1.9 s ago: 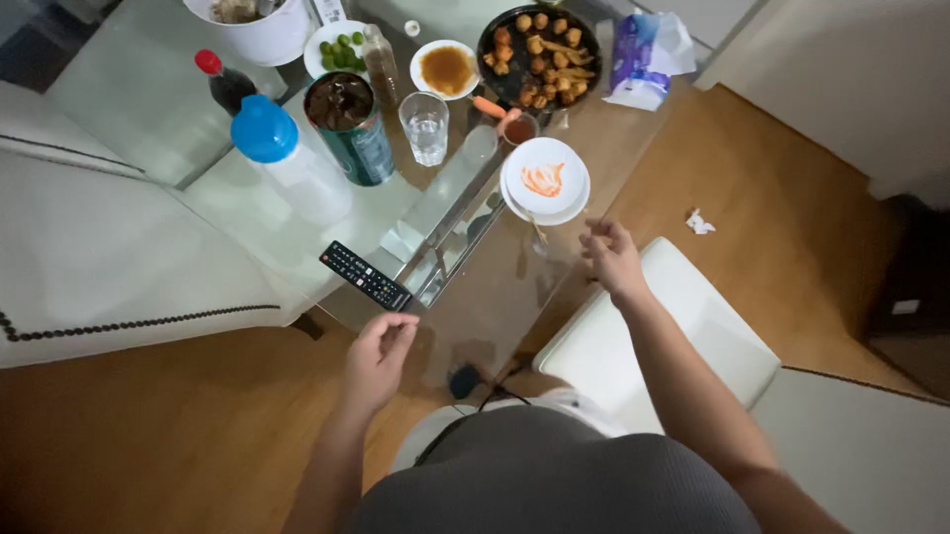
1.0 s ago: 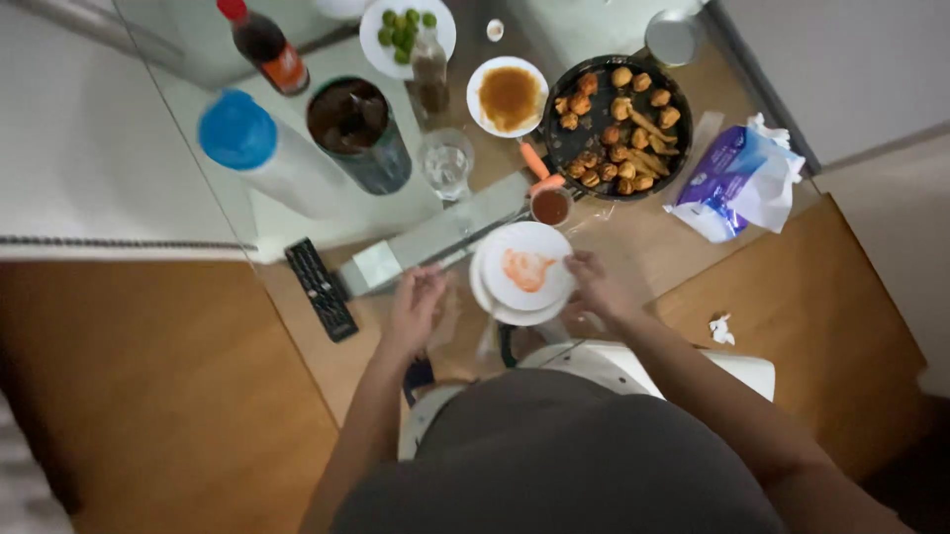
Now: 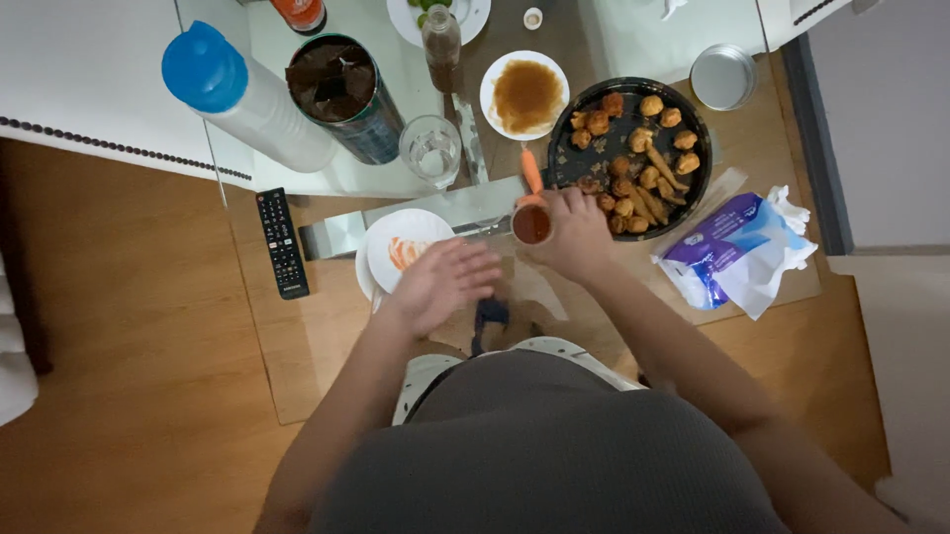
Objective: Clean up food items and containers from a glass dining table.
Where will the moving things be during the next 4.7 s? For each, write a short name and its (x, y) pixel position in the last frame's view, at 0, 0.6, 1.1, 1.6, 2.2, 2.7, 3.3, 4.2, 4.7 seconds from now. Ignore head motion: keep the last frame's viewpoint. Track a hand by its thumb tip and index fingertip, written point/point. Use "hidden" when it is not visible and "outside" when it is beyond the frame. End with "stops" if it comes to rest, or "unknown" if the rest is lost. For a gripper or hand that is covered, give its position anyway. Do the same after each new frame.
small plastic sauce cup: (531, 224) (535, 225) (539, 219) (542, 216) (589, 146) (603, 133) (598, 116) (464, 188) (464, 188)
left hand: (455, 239)/(487, 247) (468, 189)/(483, 177) (535, 231)/(538, 220) (532, 233)/(531, 221) (482, 204)/(483, 190) (531, 158)/(529, 151) (533, 160)/(533, 152) (425, 119)/(412, 91) (460, 45)/outside
right hand: (525, 254)/(546, 193) (533, 250)/(542, 205) (573, 219)/(572, 214) (554, 216)/(564, 224) (610, 149)/(615, 166) (631, 122)/(639, 126) (626, 102)/(631, 116) (501, 76)/(516, 71) (514, 6)/(517, 3)

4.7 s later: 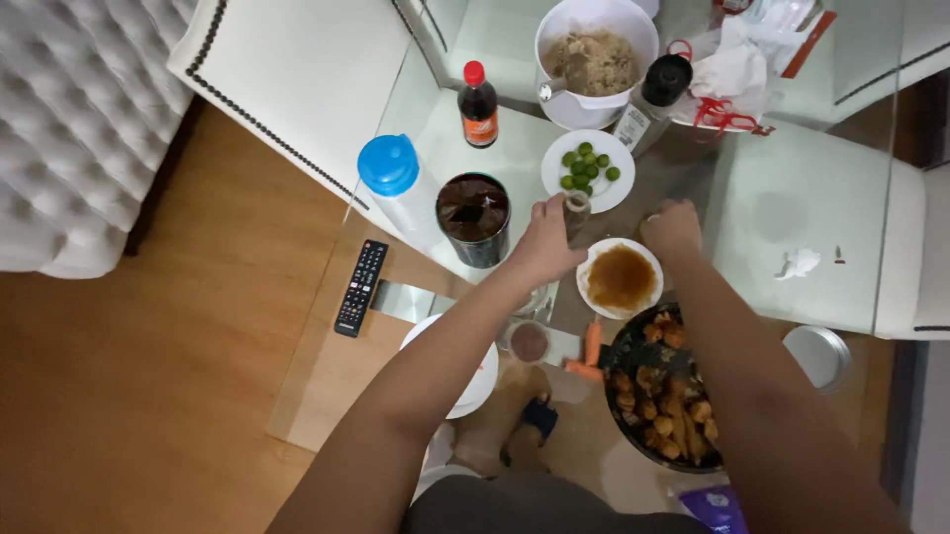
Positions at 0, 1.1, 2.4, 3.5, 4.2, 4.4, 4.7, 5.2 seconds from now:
clear bottle of brown sauce: (573, 217) (630, 277) (549, 401) (461, 329) (452, 326) (422, 354) (432, 366) (447, 316)
white bottle cap: hidden (672, 286) (621, 443) (447, 352) (433, 348) (415, 370) (432, 389) (446, 322)
left hand: (584, 254)/(557, 192) (663, 325)/(657, 267) (537, 464)/(620, 439) (428, 397)/(447, 325) (425, 391)/(449, 317) (404, 411)/(444, 351) (402, 428)/(442, 375) (435, 358)/(440, 314)
right hand: (649, 218)/(654, 214) (666, 298)/(684, 278) (635, 453)/(611, 408) (437, 392)/(439, 321) (446, 364)/(453, 328) (429, 392)/(429, 343) (444, 384)/(463, 366) (451, 334)/(463, 300)

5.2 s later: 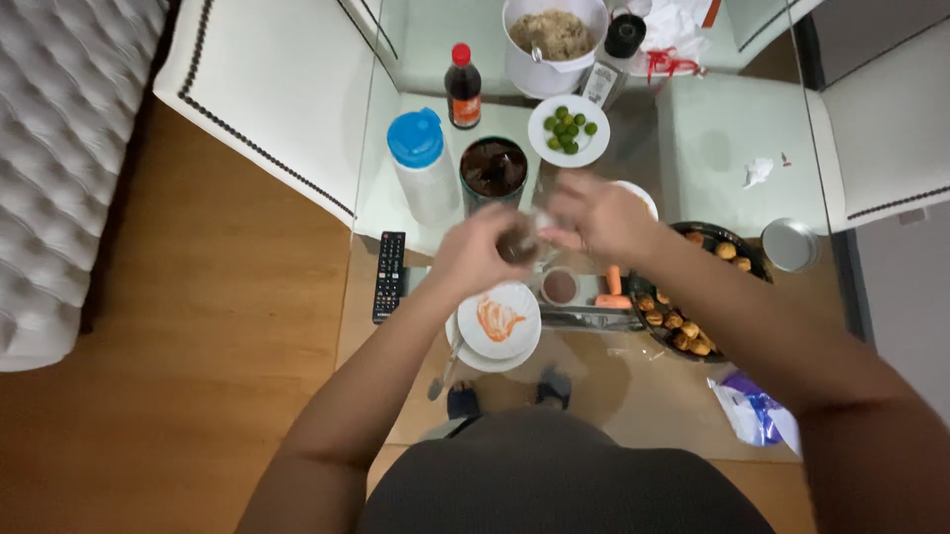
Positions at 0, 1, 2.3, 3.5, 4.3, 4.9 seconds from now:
stack of white plates with ketchup smear and utensil: (497, 325) (498, 332) (446, 344) stops
small plastic sauce cup: (558, 286) (542, 296) (464, 284) stops
clear bottle of brown sauce: (518, 243) (444, 251) stops
white bottle cap: (543, 224) (439, 237) stops
pair of orange sausage pieces: (613, 291) (613, 291) (613, 291) (637, 297) (598, 309) (563, 327)
left hand: (530, 268)/(526, 228) (456, 295)/(456, 302) (603, 307)/(601, 293) (635, 313)/(635, 280) (604, 319)/(591, 307) (582, 344)/(565, 332)
right hand: (546, 237)/(550, 206) (530, 320)/(554, 282) (765, 289)/(768, 284) (831, 278)/(825, 283) (778, 251)/(779, 251) (764, 305)/(768, 304)

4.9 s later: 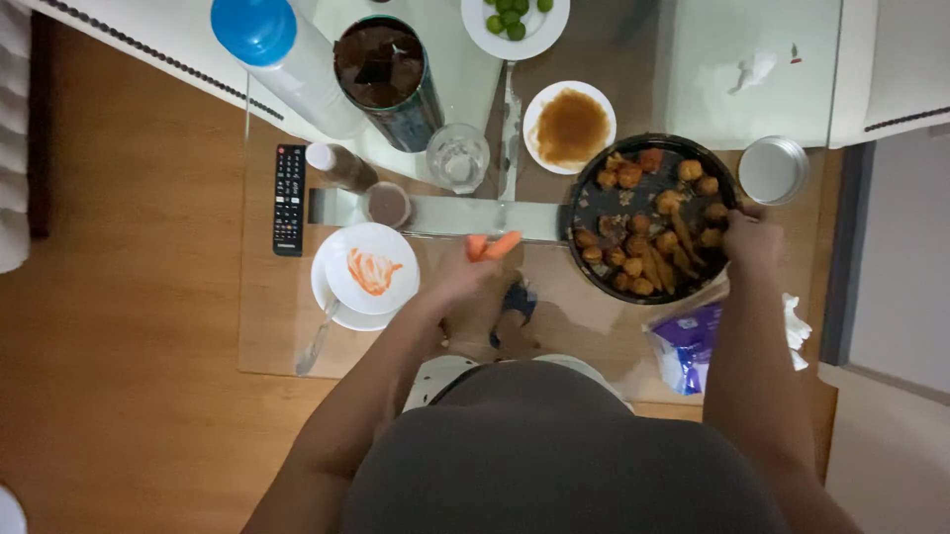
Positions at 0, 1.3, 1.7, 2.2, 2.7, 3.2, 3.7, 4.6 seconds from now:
pair of orange sausage pieces: (493, 246) (449, 281) (487, 266) (472, 264) (531, 257) (513, 252) stops
round black tray of fried food: (653, 218) (618, 274) (586, 285) (540, 284) (545, 278) (538, 276) stops
white saucer of brown sauce: (570, 128) (570, 128) (570, 128) (570, 128) (570, 128) (582, 143) (613, 115) (616, 85)
small crumpled white tissue: (756, 70) (756, 70) (756, 70) (756, 70) (756, 70) (756, 70) (756, 70) (734, 76)
left hand: (505, 266)/(492, 252) (449, 305)/(450, 293) (487, 285)/(489, 274) (471, 284)/(462, 272) (524, 271)/(505, 239) (472, 235)/(471, 228) (465, 239)/(465, 233) (494, 249)/(476, 218)
right hand: (729, 213)/(736, 211) (687, 318)/(701, 315) (642, 340)/(659, 334) (590, 340)/(597, 346) (621, 166)/(614, 165) (625, 151)/(617, 156) (651, 131)/(648, 134) (737, 95)/(747, 51)

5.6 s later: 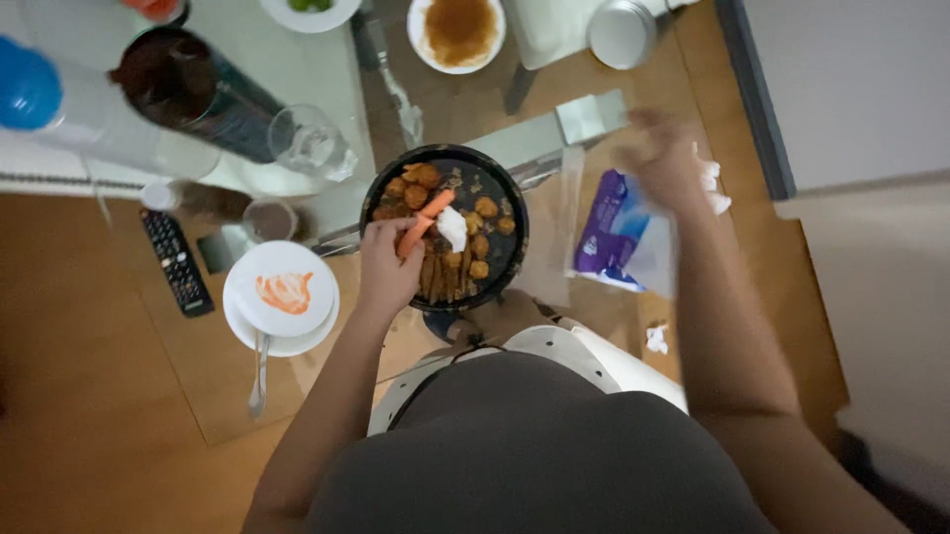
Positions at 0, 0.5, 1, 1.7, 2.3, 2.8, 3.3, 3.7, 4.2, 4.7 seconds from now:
large crumpled white tissue: (712, 184) (701, 185) (617, 148) (418, 213) (441, 196) stops
long clear plastic wrapper: (570, 200) (570, 200) (570, 200) (570, 200) (537, 200) (503, 176) (432, 248) (410, 242) stops
left hand: (417, 244)/(409, 225) (377, 231)/(371, 218) (364, 267)/(360, 258) (312, 298)/(313, 288) (325, 286)/(326, 277) (328, 289)/(331, 279) (438, 249)/(436, 228) (403, 227)/(381, 206) (388, 149)/(381, 133) (412, 95)/(410, 83)
right hand: (623, 153)/(637, 116) (697, 200)/(706, 176) (604, 166)/(622, 134) (442, 229)/(414, 198) (533, 239)/(554, 197) (504, 208)/(520, 161) (453, 256)/(449, 202) (510, 171)/(511, 142) outside outside

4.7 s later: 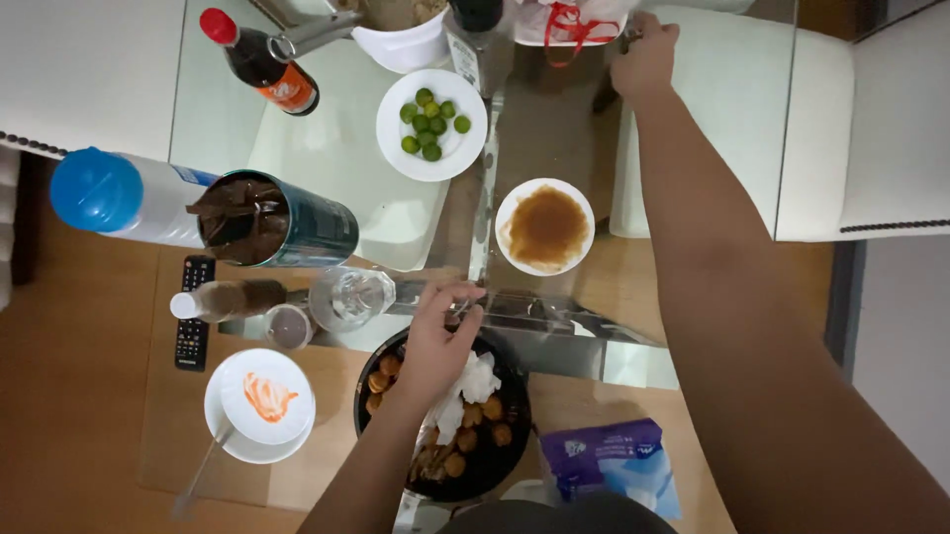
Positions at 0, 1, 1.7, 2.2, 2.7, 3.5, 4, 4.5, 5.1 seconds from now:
small white scrap of paper: (625, 40) (524, 398) stops
Gingerbon candy bag: hidden hidden hidden outside (536, 349) (450, 336) (566, 247) (741, 46) outside
left hand: (478, 310)/(481, 295) (451, 333)/(455, 320) (462, 330)/(461, 317) (477, 340)/(480, 324) (493, 357)/(536, 324) (462, 377)/(467, 326) (528, 260)/(550, 250) (551, 218)/(549, 190) (514, 249)/(517, 238)
right hand: (607, 49)/(637, 16) (554, 219)/(549, 210) outside outside (567, 301)/(579, 289) (510, 419)/(526, 355) (583, 378)/(596, 319) (726, 100)/(764, 72) outside

